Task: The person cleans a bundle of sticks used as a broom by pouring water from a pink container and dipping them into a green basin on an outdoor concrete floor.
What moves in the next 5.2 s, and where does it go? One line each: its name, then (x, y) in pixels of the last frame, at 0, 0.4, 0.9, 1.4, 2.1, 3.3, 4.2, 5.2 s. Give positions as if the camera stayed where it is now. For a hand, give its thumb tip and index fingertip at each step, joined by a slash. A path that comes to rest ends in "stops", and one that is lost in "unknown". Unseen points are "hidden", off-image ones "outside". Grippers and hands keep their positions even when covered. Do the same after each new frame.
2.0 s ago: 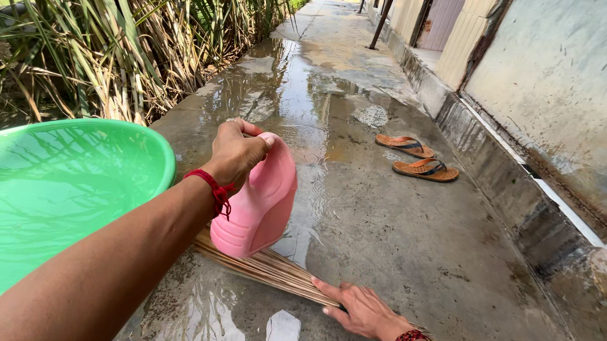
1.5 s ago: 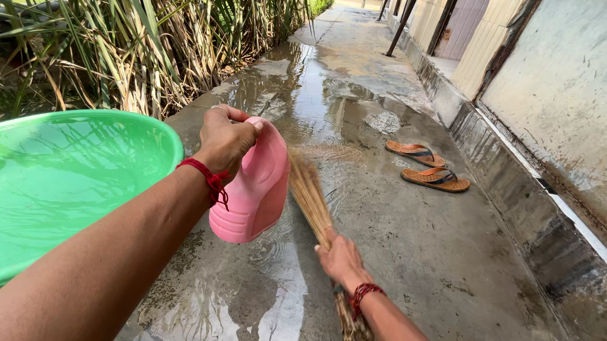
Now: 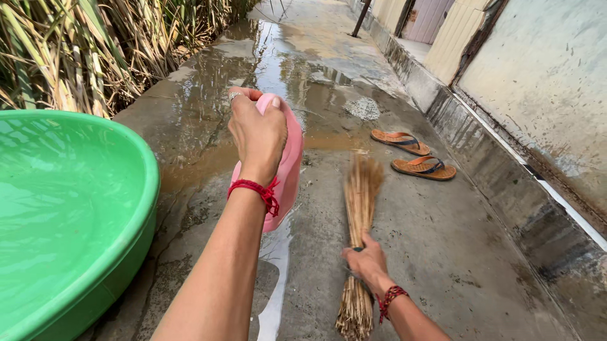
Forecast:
pink plastic container: (279, 166) (285, 176) (270, 175) (207, 198) (150, 213) (138, 180) outside (4, 287)
stick broom: (359, 242) (273, 252) (307, 231) (306, 257) (318, 238) (201, 212) (166, 209) (170, 254)
left hand: (274, 98)/(257, 96) (281, 126)/(266, 123) (257, 127)/(242, 126) (183, 139)/(177, 146) (142, 133)/(130, 144) (158, 118)/(143, 114) (63, 228)/(39, 211) (109, 285)/(79, 272)
right hand: (346, 254)/(359, 236) (318, 292)/(304, 253) (308, 255)/(312, 223) (312, 281)/(308, 250) (331, 262)/(327, 229) (230, 232)/(216, 207) (170, 233)/(180, 208) (187, 288)/(198, 251)

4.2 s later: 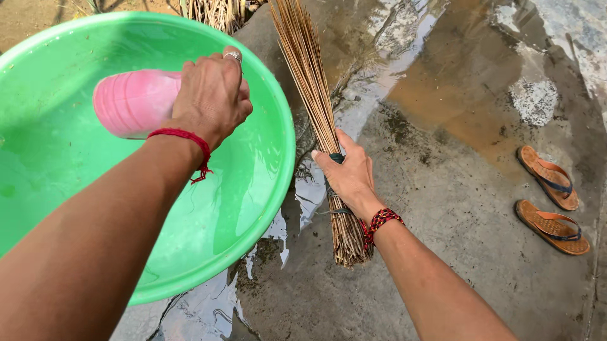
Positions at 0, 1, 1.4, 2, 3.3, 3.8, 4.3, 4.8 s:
pink plastic container: (152, 102) (190, 119) (209, 107) (240, 97) outside outside outside (378, 2)
stick broom: (321, 128) (300, 160) (325, 155) (383, 104) (332, 113) (354, 31) (388, 67) (402, 130)
left hand: (243, 101)/(233, 77) (250, 156)/(235, 134) (215, 55)/(186, 55) (254, 16)/(231, 30) outside outside outside outside
right hand: (317, 155)/(330, 130) (303, 198)/(320, 168) (326, 187)/(340, 157) (391, 147)/(407, 110) (354, 138)/(340, 110) (354, 53)/(362, 36) (396, 101)/(403, 87) (373, 126)/(411, 131)

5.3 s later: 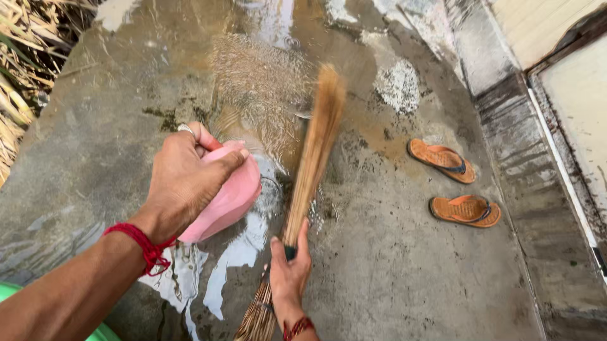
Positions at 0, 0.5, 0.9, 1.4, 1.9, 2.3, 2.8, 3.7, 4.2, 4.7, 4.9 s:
pink plastic container: (221, 194) (235, 179) (220, 180) (176, 174) (209, 143) (270, 144) (394, 163) (480, 191) (461, 188) (498, 246) (509, 239)
stick broom: (299, 213) (317, 177) (290, 234) (231, 230) (331, 185) (319, 189) (438, 213) (446, 269) (445, 276) outside (478, 308)
orange flip-flop: (441, 161) (441, 161) (441, 161) (441, 161) (441, 161) (441, 161) (441, 161) (454, 199) (453, 194) (469, 213) (467, 220)
left hand: (241, 152)/(219, 158) (256, 144)/(235, 147) (244, 140)/(218, 145) (192, 129)/(169, 137) (230, 102)/(207, 107) (296, 111)/(273, 112) (429, 135)/(404, 128) (523, 164)/(497, 155) (493, 158)/(475, 153) (538, 216)/(522, 198) (543, 216)/(532, 199)
right hand: (276, 237)/(309, 216) (306, 196)/(328, 176) (243, 275)/(287, 253) (257, 283)/(240, 245) (310, 201)/(349, 186) (314, 215)/(334, 188) (431, 213)/(430, 219) (428, 261)/(437, 259) (444, 267)/(438, 273) (468, 333)/(466, 329) (477, 306)/(461, 306)

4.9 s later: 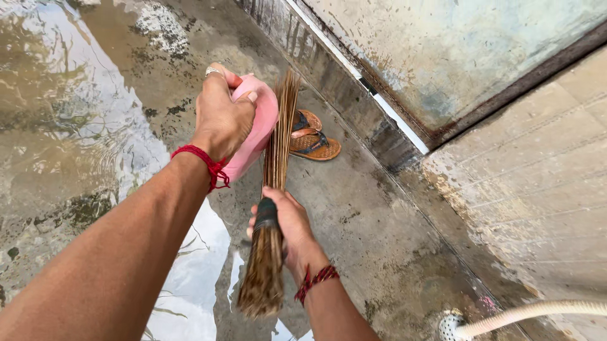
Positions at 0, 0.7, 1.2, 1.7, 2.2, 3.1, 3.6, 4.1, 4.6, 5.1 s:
pink plastic container: (249, 128) (237, 117) (269, 138) (255, 95) (245, 68) (176, 104) (146, 92) (158, 57) outside outside
stick broom: (272, 189) (266, 227) (300, 226) (300, 187) (317, 188) (239, 169) (251, 147) (269, 131) (252, 41) (346, 25)
orange flip-flop: (292, 121) (307, 144) (339, 165) (321, 157) stops
orange flip-flop: (308, 145) (324, 168) (350, 190) (344, 196) stops
left hand: (251, 95)/(239, 87) (243, 81)/(229, 73) (277, 101)/(267, 91) (314, 84)/(317, 73) (278, 41)/(283, 15) (177, 69)/(161, 63) (150, 56)/(136, 52) (165, 20)/(154, 18) outside outside
right hand: (267, 190)/(265, 197) (260, 224)/(254, 237) (289, 229)/(290, 235) (288, 211)/(297, 198) (297, 200)/(321, 190) (226, 186)/(247, 167) (234, 161)/(250, 153) (255, 142)/(280, 139) (274, 60)/(260, 37) (347, 36)/(352, 26)

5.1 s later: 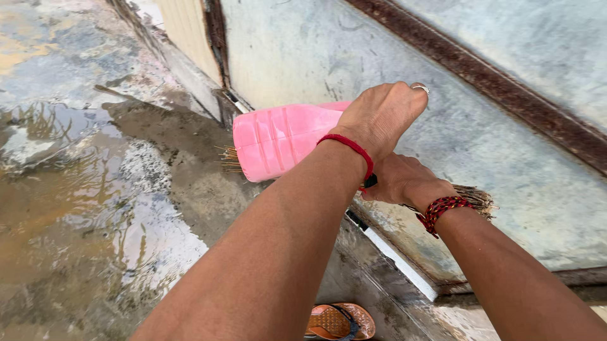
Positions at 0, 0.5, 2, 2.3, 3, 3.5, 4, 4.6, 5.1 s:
pink plastic container: (299, 138) (391, 144) (252, 259) (175, 291) outside outside outside hidden outside
stick broom: (360, 182) (414, 203) (343, 280) outside outside outside outside outside outside
left hand: (379, 130)/(401, 110) (500, 173)/(518, 164) (242, 231)/(232, 212) (180, 274)/(162, 256) outside outside outside unknown
right hand: (364, 200)/(368, 179) (439, 230)/(439, 199) (336, 301)/(351, 269) outside outside outside outside outside outside

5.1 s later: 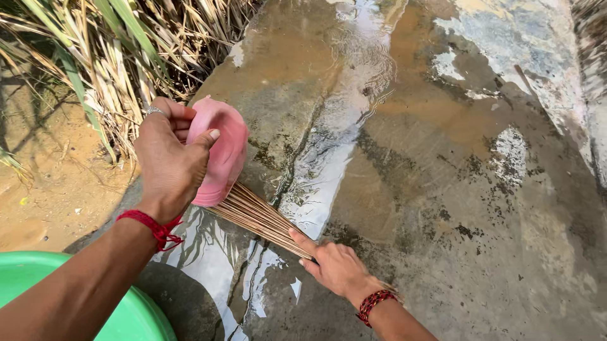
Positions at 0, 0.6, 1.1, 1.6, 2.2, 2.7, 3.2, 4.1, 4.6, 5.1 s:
pink plastic container: (217, 152) (330, 197) (358, 183) (420, 181) (483, 168) (564, 179) (538, 150) (515, 110) (447, 68) (410, 60)
stick broom: (285, 237) (452, 268) (348, 235) (512, 257) (499, 220) (552, 246) (566, 266) (548, 275) (400, 165) (482, 187)
left hand: (216, 130)/(196, 117) (331, 167)/(316, 151) (365, 153)/(351, 144) (439, 149)/(426, 144) (509, 152)/(503, 141) (566, 171)/(564, 154) (566, 163)/(556, 141) (522, 123)/(515, 106) (453, 84)/(445, 69) (416, 75)/(407, 63)
right hand: (306, 258)/(298, 225) (431, 276)/(461, 284) (363, 274)/(373, 240) (490, 259)/(524, 262) (500, 261)/(512, 220) (510, 254)/(546, 248) (531, 272)/(554, 267) (506, 271)/(546, 284) (390, 199)/(412, 178) (457, 196)/(488, 199)

